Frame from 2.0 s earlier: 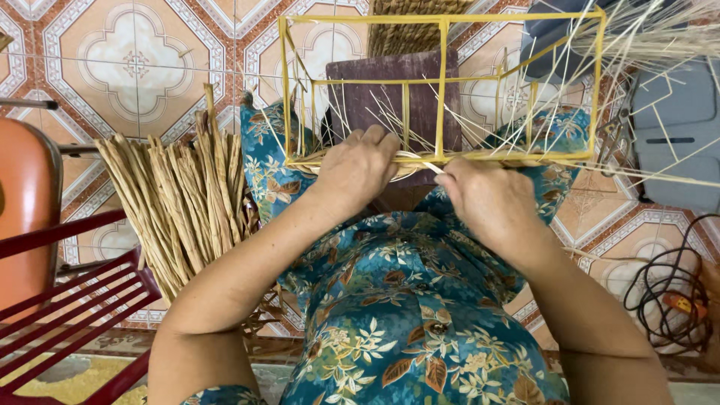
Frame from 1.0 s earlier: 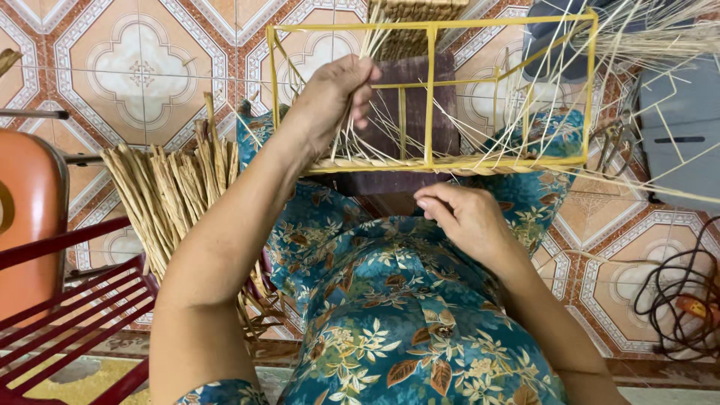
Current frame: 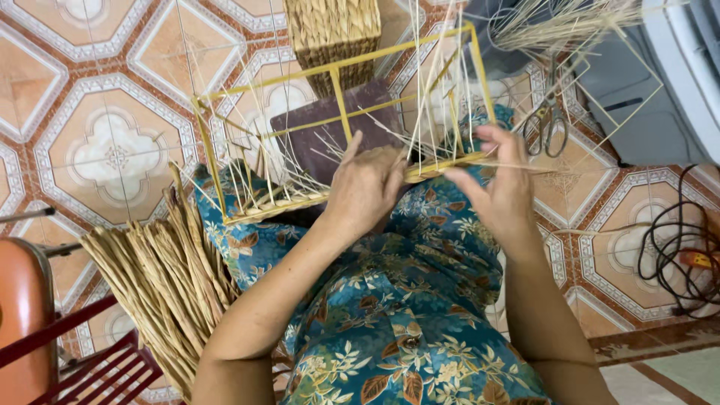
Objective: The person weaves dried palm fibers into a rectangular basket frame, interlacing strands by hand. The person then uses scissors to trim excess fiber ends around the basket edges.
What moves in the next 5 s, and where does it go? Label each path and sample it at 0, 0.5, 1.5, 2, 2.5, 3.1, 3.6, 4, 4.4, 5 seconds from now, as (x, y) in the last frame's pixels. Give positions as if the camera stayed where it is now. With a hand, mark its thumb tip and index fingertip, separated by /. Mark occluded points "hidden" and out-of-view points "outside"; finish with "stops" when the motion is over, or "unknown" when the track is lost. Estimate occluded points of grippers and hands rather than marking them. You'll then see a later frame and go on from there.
left hand: (405, 162)/(404, 153) (398, 159)/(403, 140) (441, 155)/(445, 139) (468, 176)/(459, 129) (456, 154)/(459, 157) (449, 163)/(447, 156) (443, 167)/(446, 162) (451, 155)/(449, 148) (448, 164)/(445, 162) (434, 135)/(430, 138)
right hand: (447, 174)/(481, 128) (435, 100)/(458, 51) (453, 75)/(469, 30) (447, 67)/(466, 20) (417, 182)/(402, 170) (478, 155)/(476, 152) (475, 159)/(482, 152) (473, 155)/(483, 145) (489, 153)/(504, 158) (487, 149)/(497, 147)

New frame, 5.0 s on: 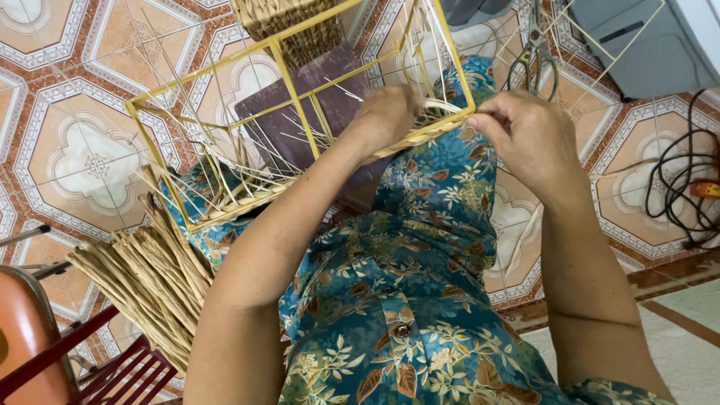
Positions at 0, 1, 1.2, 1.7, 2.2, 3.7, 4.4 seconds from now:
yellow wire basket frame with woven base: (302, 104) (298, 103) (313, 100) (307, 100) (316, 93) (307, 95) (309, 92)
left hand: (415, 106)/(411, 109) (382, 15)/(399, 37) (340, 4)/(348, 19) (344, 157)/(339, 150) (341, 154)/(338, 140) (250, 196)/(217, 178) (217, 202)/(196, 191)
right hand: (471, 119)/(482, 115) (428, 121)/(427, 106) (438, 107)/(433, 107) (408, 120)/(408, 107) (418, 129)/(422, 101) (294, 194)/(282, 162) (290, 173)/(280, 160)

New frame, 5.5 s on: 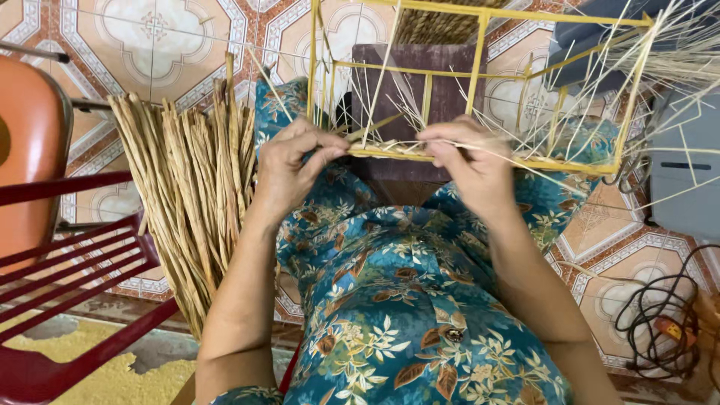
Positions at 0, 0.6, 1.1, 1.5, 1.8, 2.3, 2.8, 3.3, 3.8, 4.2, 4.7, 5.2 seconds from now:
yellow wire basket frame with woven base: (464, 85) (452, 97) (476, 183) (439, 142) (432, 142) (433, 141) (428, 142) (428, 142) (405, 130) stops
metal scissors with dark handles: (633, 152) (633, 152) (633, 152) (633, 152) (633, 152) (646, 143) (688, 176) (558, 313) (556, 234) (537, 214) (536, 203) (539, 197)
left hand: (343, 150)/(345, 141) (312, 133)/(316, 109) (304, 223)/(307, 183) (321, 212)/(323, 207) (305, 218)/(307, 212) (303, 230)/(308, 225) (214, 183)/(219, 173) (478, 179)/(486, 177) (536, 143)/(530, 142) (526, 139)/(527, 138) (532, 133)/(529, 132) (547, 136)/(525, 141)
right hand: (431, 143)/(426, 133) (596, 184)/(589, 171) (637, 250)/(646, 244) (559, 225)/(560, 227) (639, 234)/(642, 226) (618, 180)/(648, 164) (656, 204)/(687, 189) (553, 325)/(552, 290) (569, 280)/(539, 247) (543, 243)/(522, 236) (549, 231)/(522, 223) (552, 230)/(518, 209)

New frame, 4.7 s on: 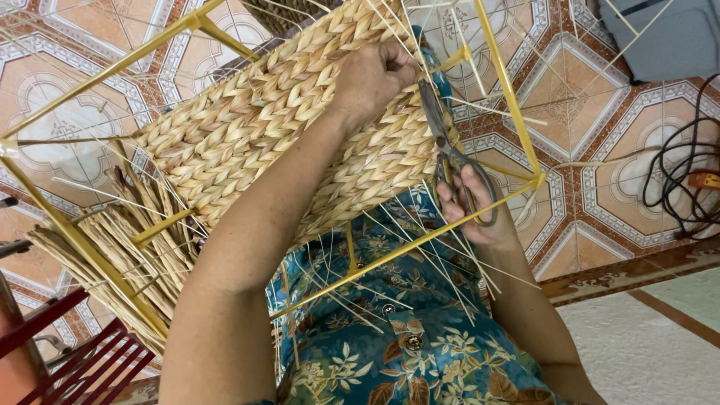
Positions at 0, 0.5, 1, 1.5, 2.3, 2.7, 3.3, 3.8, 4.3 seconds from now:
metal scissors with dark handles: (442, 143) (442, 135) (442, 139) (442, 142) (440, 139) (439, 137) (436, 134) (421, 147) (394, 122)
left hand: (411, 70)/(409, 70) (424, 66)/(409, 81) (418, 81)/(420, 74) (413, 74)/(411, 66) (411, 68)/(411, 74) (415, 74)/(413, 74) (419, 81)/(418, 80) (319, 11)/(324, 3) (323, 63)/(319, 45)
right hand: (470, 163)/(445, 166) (471, 161)/(436, 154) (460, 167)/(439, 152) (446, 171)/(439, 153) (455, 166)/(439, 153) (443, 161)/(435, 153) (439, 158)/(433, 149) (414, 191)/(434, 145) (408, 164)/(417, 120)

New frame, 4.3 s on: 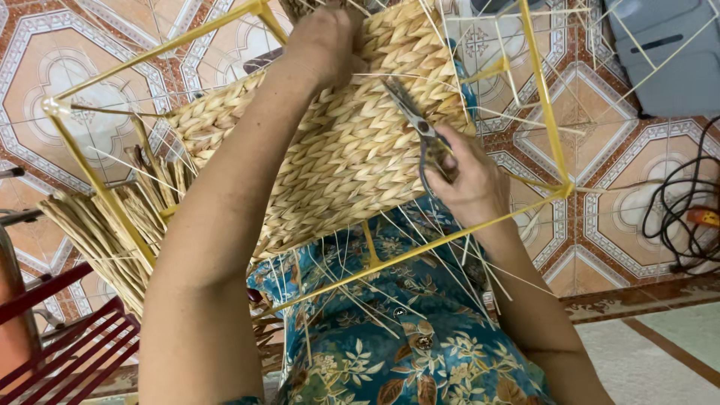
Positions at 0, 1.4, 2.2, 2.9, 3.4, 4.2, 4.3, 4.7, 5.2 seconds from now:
yellow wire basket frame with woven base: (324, 133) (326, 136) (325, 133) (323, 134) (320, 134) (321, 135) (321, 132) (344, 136) (335, 136)
metal scissors with dark handles: (424, 127) (424, 103) (422, 100) (417, 101) (431, 95) (415, 80) (416, 78) (446, 83) (375, 102)
left hand: (355, 66)/(353, 48) (349, 16)/(350, 0) (387, 39)/(368, 25) (389, 47)/(367, 28) (390, 26)/(387, 20) outside (376, 5)/outside (300, 136)/(314, 82) (164, 124)/(178, 119)
right hand: (429, 170)/(442, 128) (425, 142)/(434, 93) (425, 142)/(429, 93) (420, 142)/(425, 95) (433, 136)/(446, 91) (418, 120)/(427, 76) (419, 115)/(426, 77) (434, 110)/(450, 72) (390, 141)/(376, 91)

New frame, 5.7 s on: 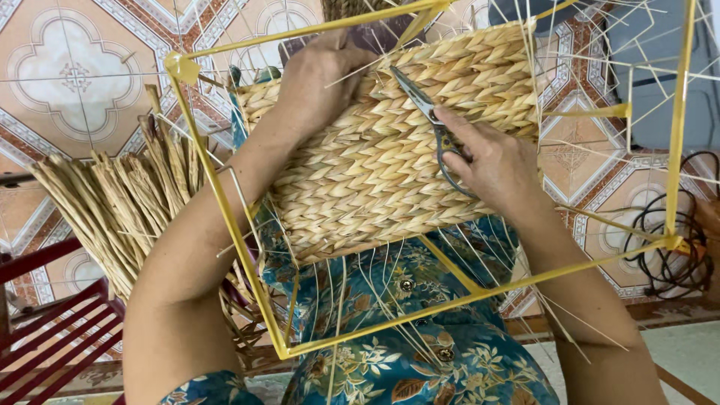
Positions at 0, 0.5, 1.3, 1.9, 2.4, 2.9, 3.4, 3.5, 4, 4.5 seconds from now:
metal scissors with dark handles: (435, 115) (439, 122) (420, 129) (442, 125) (431, 115) (453, 137) (431, 160) (431, 164) (434, 158) (387, 155)
left hand: (360, 68)/(371, 57) (359, 79)/(377, 68) (367, 99)/(376, 74) (372, 82)/(371, 59) (379, 76)/(367, 75) (361, 127)/(363, 110) (376, 138)/(371, 130) (375, 116)/(369, 116) (351, 143)/(347, 140) (337, 139)/(334, 133)
right hand: (445, 157)/(442, 107) (445, 166)/(442, 115) (421, 161)/(423, 118) (454, 169)/(458, 118) (446, 153)/(446, 110) (464, 173)/(459, 130) (454, 200)/(441, 153) (453, 201)/(440, 157) (455, 190)/(443, 144) (415, 191)/(393, 148)

